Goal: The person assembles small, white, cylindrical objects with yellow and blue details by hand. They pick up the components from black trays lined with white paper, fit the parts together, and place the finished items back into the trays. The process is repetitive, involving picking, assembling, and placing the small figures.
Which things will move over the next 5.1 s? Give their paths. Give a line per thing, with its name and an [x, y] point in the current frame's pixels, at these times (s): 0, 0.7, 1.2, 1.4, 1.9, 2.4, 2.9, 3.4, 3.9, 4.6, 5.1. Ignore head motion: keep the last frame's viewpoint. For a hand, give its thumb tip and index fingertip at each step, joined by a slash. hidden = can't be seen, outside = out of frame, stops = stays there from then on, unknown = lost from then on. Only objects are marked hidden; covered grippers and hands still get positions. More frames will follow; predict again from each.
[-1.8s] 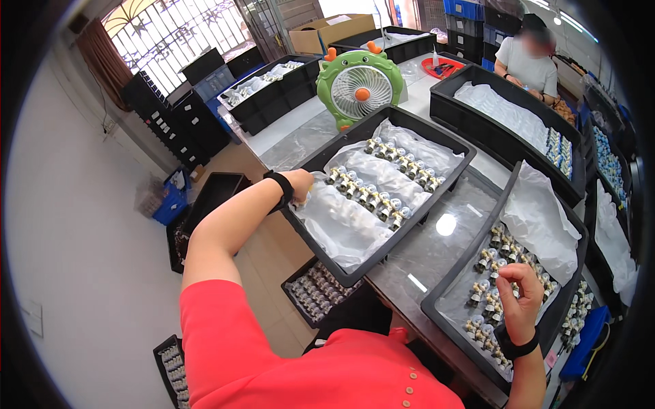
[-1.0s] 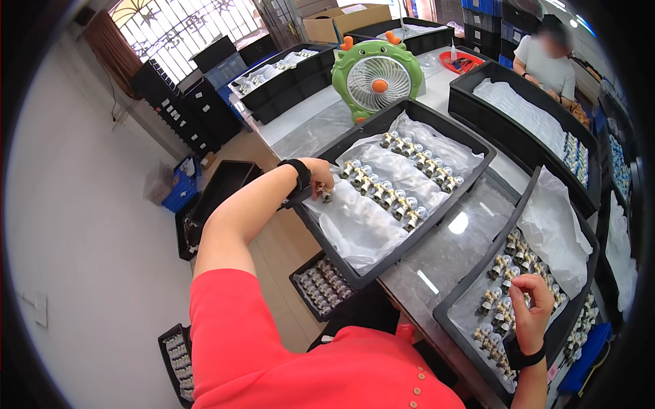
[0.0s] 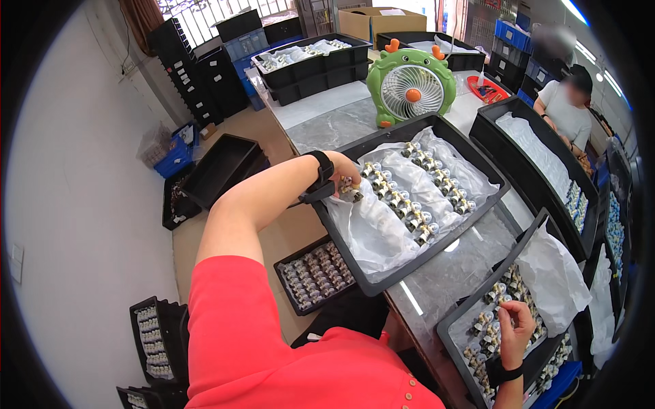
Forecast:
small white figurine with pale blue hair: [351, 190] [347, 193] [338, 210] [333, 208] [344, 210] [345, 209] [338, 187] [329, 196] hidden hidden hidden
left hand: [356, 188]/[349, 189] [347, 193]/[344, 179] [339, 211]/[344, 202] [338, 210]/[348, 202] [344, 216]/[357, 212] [343, 210]/[357, 209] [332, 189]/[342, 181] [326, 193]/[332, 185] [330, 191]/[335, 186] [337, 224]/[347, 211] [347, 250]/[359, 240]
right hand: [502, 311]/[505, 308] [506, 313]/[509, 309] [471, 307]/[472, 302] [422, 260]/[417, 252] [383, 257]/[373, 240] [384, 258]/[374, 240] [374, 280]/[364, 269] [368, 281]/[367, 266] [367, 279]/[365, 263] [412, 296]/[410, 283] [409, 299]/[405, 283]

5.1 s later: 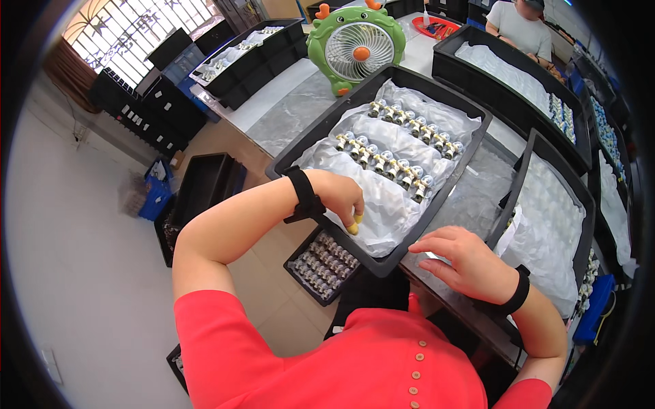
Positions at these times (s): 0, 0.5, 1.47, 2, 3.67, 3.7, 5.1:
small white figurine with pale blue hair: hidden hidden hidden [536, 288] [522, 233] stops
crumpled white paper sheet: [545, 225] [545, 225] [545, 225] [552, 237] [557, 215] stops
left hand: [346, 233]/[354, 218] [337, 213]/[345, 211] [436, 212]/[446, 208] [514, 242]/[529, 230] [520, 245]/[524, 226] [519, 244]/[523, 224] [515, 244]/[520, 212]
right hand: [425, 266]/[416, 251] [436, 269]/[428, 254] [527, 294]/[526, 278] [529, 307]/[528, 295] [527, 241]/[530, 216] [526, 242]/[529, 216] [509, 260]/[528, 213]

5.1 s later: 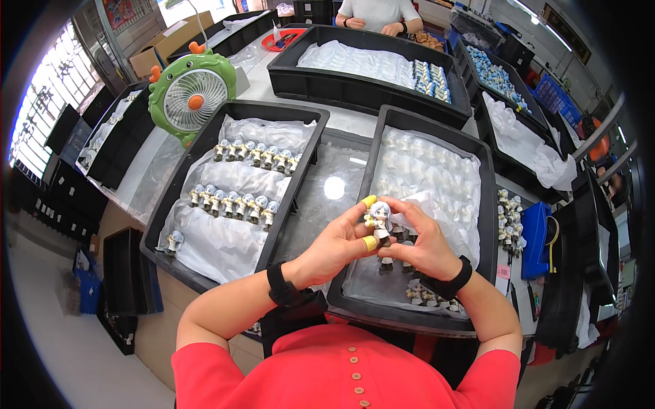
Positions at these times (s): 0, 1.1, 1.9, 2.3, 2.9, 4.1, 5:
left hand: [378, 238]/[380, 200] [375, 231]/[379, 201] [372, 217]/[384, 201] [368, 220]/[392, 211] [381, 241]/[395, 209] [365, 211]/[385, 202] [360, 206]/[383, 212]
right hand: [382, 254]/[384, 200] [385, 246]/[366, 212] [378, 254]/[389, 204] [373, 264]/[383, 207] [379, 246]/[389, 202] [377, 258]/[386, 203] [381, 251]/[381, 212]

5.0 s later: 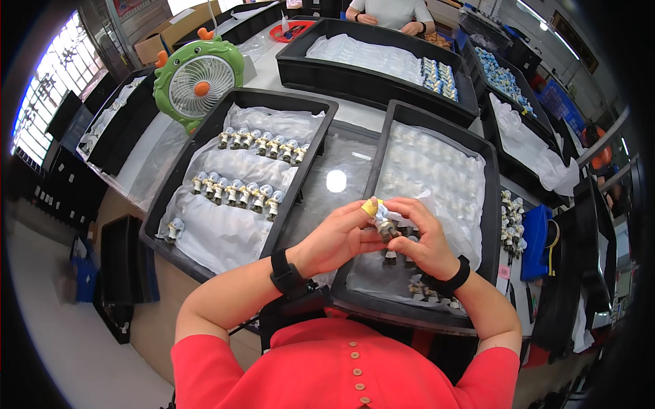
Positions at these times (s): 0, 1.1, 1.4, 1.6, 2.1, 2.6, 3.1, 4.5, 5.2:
small white figurine with pale blue hair: [384, 223] [191, 236] [191, 234] [192, 237] [190, 236] stops
small white figurine with pale blue hair: [390, 257] [390, 257] [390, 257] [390, 257] [390, 257] [390, 250] [391, 237] [374, 244] [399, 280]
crumpled white paper sheet: [435, 182] [435, 182] [435, 182] [435, 182] [435, 182] [435, 182] [435, 182] [430, 168] [436, 172]
black tweezers: hidden hidden hidden hidden hidden hidden hidden [550, 292] [514, 299]
left hand: [368, 198]/[390, 205] [190, 238]/[189, 222] [187, 233]/[184, 217] [187, 235]/[185, 222] [187, 222]/[186, 222] [212, 215]/[200, 200] [376, 238]/[377, 198] [367, 260]/[376, 224] [390, 295]/[407, 272]
right hand: [387, 244]/[388, 206] [412, 219]/[408, 202] [411, 219]/[409, 202] [413, 220]/[409, 204] [406, 227]/[402, 218] [390, 264]/[387, 232] [385, 262]/[392, 196] [423, 148]/[434, 136] [512, 302]/[515, 296]

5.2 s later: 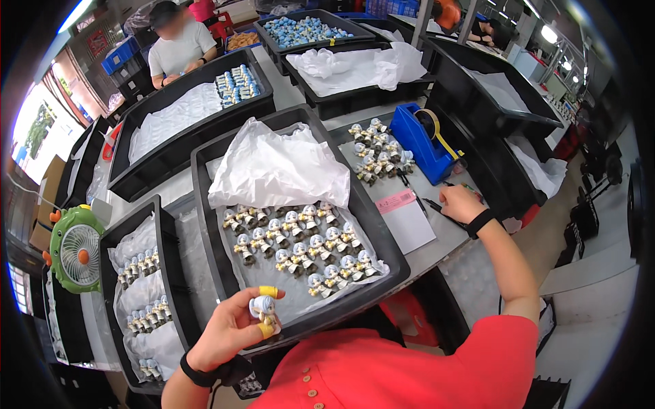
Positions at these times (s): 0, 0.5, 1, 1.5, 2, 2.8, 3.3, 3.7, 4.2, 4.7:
small white figurine with pale blue hair: [265, 313] [285, 200] [233, 200] [217, 284] [213, 284] [228, 284] [229, 280] [232, 277] [228, 264] [230, 224]
crumpled white paper sheet: [279, 172] [279, 172] [279, 172] [264, 160] [271, 158] [262, 163] stops
black tweezers: [440, 210] [444, 199] [291, 179] [267, 145] [265, 146] [267, 162] stops
left hand: [271, 328]/[279, 294] [284, 201]/[292, 194] [229, 199]/[239, 189] [216, 288]/[221, 262] [213, 288]/[215, 260] [235, 288]/[231, 249] [238, 286]/[223, 249] [238, 284]/[222, 250] [234, 280]/[221, 248] [234, 280]/[221, 249]
right hand: [446, 208]/[445, 201] [440, 198]/[442, 190] [297, 179]/[298, 172] [280, 149]/[282, 144] [276, 146]/[280, 143] [254, 307]/[209, 258] [255, 299]/[214, 260] [258, 297]/[218, 261] [250, 286]/[215, 243] [246, 248]/[226, 200]

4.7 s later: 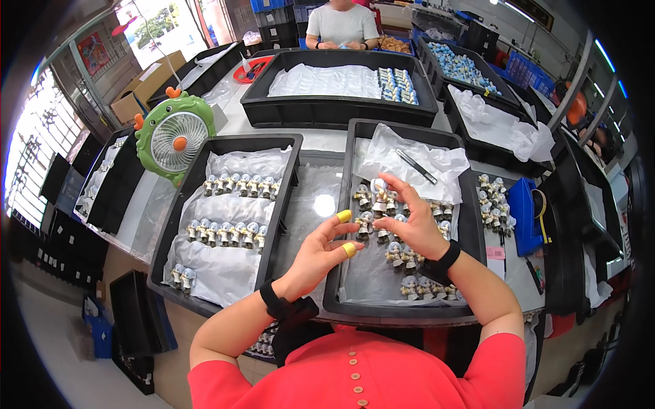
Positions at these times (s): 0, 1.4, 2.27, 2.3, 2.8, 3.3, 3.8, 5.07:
small white figurine with pale blue hair: [380, 197] [357, 236] [352, 245] [352, 245] [352, 251] [352, 246] [355, 244] [347, 233]
left hand: [354, 245]/[349, 214] [349, 237]/[353, 215] [356, 245]/[357, 226] [357, 248]/[358, 227] [348, 235]/[367, 226] [343, 230]/[368, 223] [346, 232]/[367, 220] [334, 227]/[347, 213]
right hand: [378, 224]/[384, 177] [362, 262]/[361, 205] [362, 266]/[350, 222] [361, 268]/[349, 223] [356, 279]/[356, 212] [357, 279]/[357, 207] [358, 276]/[356, 211] [365, 251]/[371, 233]

